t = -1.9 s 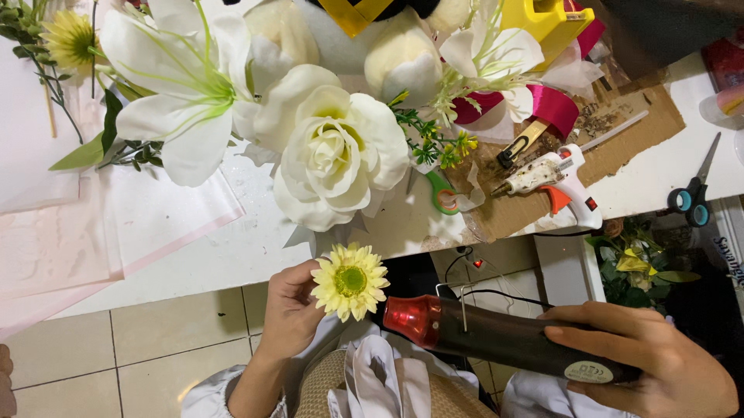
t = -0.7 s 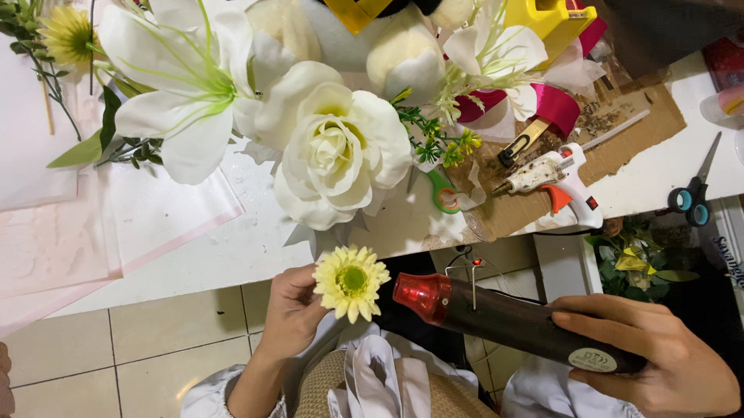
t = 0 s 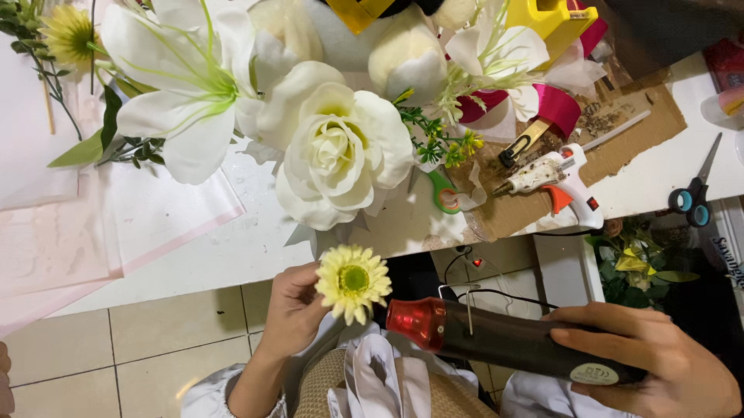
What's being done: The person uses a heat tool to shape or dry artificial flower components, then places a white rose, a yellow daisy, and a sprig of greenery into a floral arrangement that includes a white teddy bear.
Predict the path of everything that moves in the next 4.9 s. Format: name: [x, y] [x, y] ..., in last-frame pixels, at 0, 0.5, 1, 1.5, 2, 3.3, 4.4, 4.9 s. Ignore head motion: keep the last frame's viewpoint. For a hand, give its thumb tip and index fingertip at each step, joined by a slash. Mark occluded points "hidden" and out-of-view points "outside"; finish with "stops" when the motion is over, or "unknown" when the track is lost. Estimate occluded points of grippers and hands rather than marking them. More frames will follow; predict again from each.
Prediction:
black heat gun with red nozzle: [514, 343] [520, 326] [517, 332] [516, 331] [519, 340] [508, 325] [513, 320] [519, 322]
yellow artificial daisy: [352, 281] [357, 287] [359, 290] [357, 290] [367, 291] [368, 283] [371, 288] [362, 285]
left hand: [342, 289]/[352, 281] [343, 288]/[353, 284] [337, 286]/[349, 287] [337, 286]/[344, 294] [340, 286]/[349, 287] [352, 279]/[354, 278] [347, 285]/[358, 281] [338, 281]/[349, 280]
right hand: [572, 386]/[550, 332] [574, 375]/[556, 317] [576, 381]/[553, 325] [573, 379]/[551, 322] [582, 386]/[557, 332] [568, 374]/[540, 319] [565, 368]/[539, 313] [573, 387]/[547, 310]

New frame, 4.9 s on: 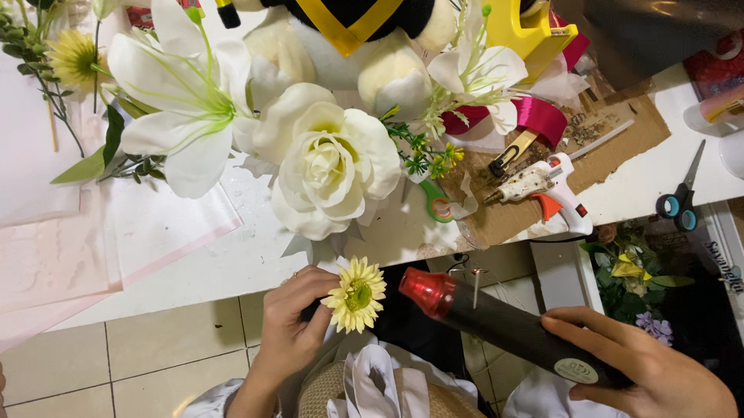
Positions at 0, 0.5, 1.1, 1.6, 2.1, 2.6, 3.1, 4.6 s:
black heat gun with red nozzle: [511, 330] [658, 218] [663, 141] [672, 152] stops
yellow artificial daisy: [357, 296] [364, 304] [378, 316] [381, 283] [451, 294] [707, 294] outside [549, 216]
left hand: [334, 293]/[345, 291] [349, 301]/[357, 302] [378, 318]/[380, 315] [388, 304]/[392, 285] [413, 307]/[422, 281] [418, 288]/[416, 270] [462, 230]/[446, 188] [416, 242]/[400, 197]
right hand: [569, 395]/[540, 318] [621, 305]/[684, 238] [615, 176]/[676, 152] [618, 217]/[651, 203] [401, 298]/[396, 291] [529, 282]/[525, 270] [621, 248]/[611, 234] [431, 175]/[431, 157]

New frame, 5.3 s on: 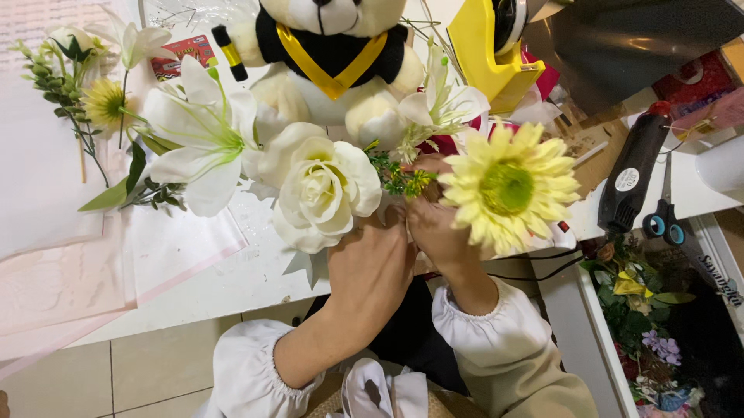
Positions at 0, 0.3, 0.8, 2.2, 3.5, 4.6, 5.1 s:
yellow artificial daisy: [508, 188] [497, 181] [498, 172] [455, 190] [428, 187] [440, 143] [439, 141]
flower arrangement with teddy bear: [321, 124] [321, 124] [321, 124] [321, 124] [324, 131] [330, 114] [336, 114]
left hand: [407, 240]/[390, 227] [403, 243]/[387, 240] [414, 236]/[382, 240] [402, 240]/[390, 216] [428, 301]/[398, 251] [334, 253]/[292, 193] [250, 252]/[189, 220]
right hand: [397, 191]/[409, 168] [397, 197]/[400, 184] [419, 182]/[424, 157] [403, 194]/[430, 167] [402, 204]/[432, 174] [402, 177]/[411, 165] [390, 196]/[394, 211]

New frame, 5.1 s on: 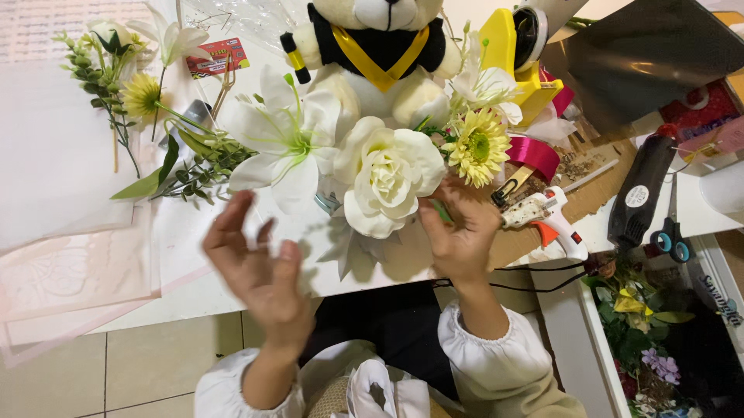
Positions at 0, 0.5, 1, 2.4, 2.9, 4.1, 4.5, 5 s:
black heat gun with red nozzle: [643, 185] [643, 185] [643, 185] [643, 185] [643, 185] [596, 366] [559, 355] [549, 350]
yellow artificial daisy: [144, 98] [144, 98] [147, 77] [446, 310] [457, 327] [430, 307] [418, 302] [419, 308]
left hand: [291, 241]/[234, 208] [162, 111]/[164, 117] [173, 113]/[156, 104] [419, 307]/[422, 304] [442, 333]/[438, 326] [396, 309]/[398, 300] [383, 307]/[388, 298] [387, 309]/[391, 308]
right hand: [423, 196]/[425, 211] [435, 217]/[434, 224] [448, 225]/[447, 231] [419, 329]/[416, 310] [451, 326]/[462, 337] outside/[651, 357] [602, 406]/[607, 347] [595, 402]/[595, 346]

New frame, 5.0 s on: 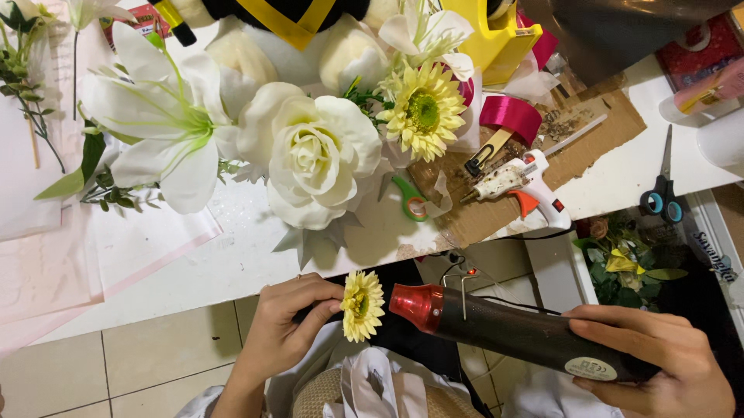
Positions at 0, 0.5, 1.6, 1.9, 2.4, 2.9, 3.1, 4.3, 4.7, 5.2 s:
black heat gun with red nozzle: [520, 332] [513, 327] [509, 351] [509, 347] [509, 331] [507, 331] [507, 321] [510, 328] [489, 339] [475, 343]
yellow artificial daisy: [362, 305] [362, 309] [353, 303] [352, 302] [346, 295] [344, 289] [343, 287] [347, 297] stops
left hand: [342, 301]/[349, 298] [341, 303]/[350, 303] [331, 299]/[341, 297] [330, 299]/[341, 297] [326, 295]/[337, 288] [323, 289]/[334, 285] [323, 290]/[333, 283] [331, 295]/[331, 292] stops
right hand: [571, 379]/[571, 322] [568, 372]/[567, 316] [567, 393]/[563, 336] [574, 394]/[563, 335] [579, 396]/[557, 330] [581, 402]/[560, 343] [580, 392]/[561, 332] [563, 389]/[546, 308] [555, 384]/[524, 320] [545, 386]/[511, 326]

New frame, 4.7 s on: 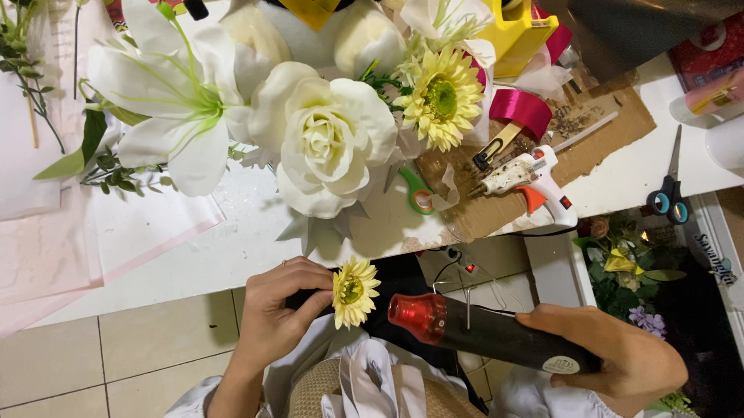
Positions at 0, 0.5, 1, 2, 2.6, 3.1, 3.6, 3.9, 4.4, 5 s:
left hand: [338, 288]/[338, 288] [337, 288]/[335, 288] [336, 290]/[334, 290] [335, 288]/[337, 285] [336, 288]/[336, 284] [335, 288]/[335, 284] [333, 286]/[337, 283] [332, 285]/[338, 283] [324, 282]/[336, 284] [326, 281]/[324, 300]

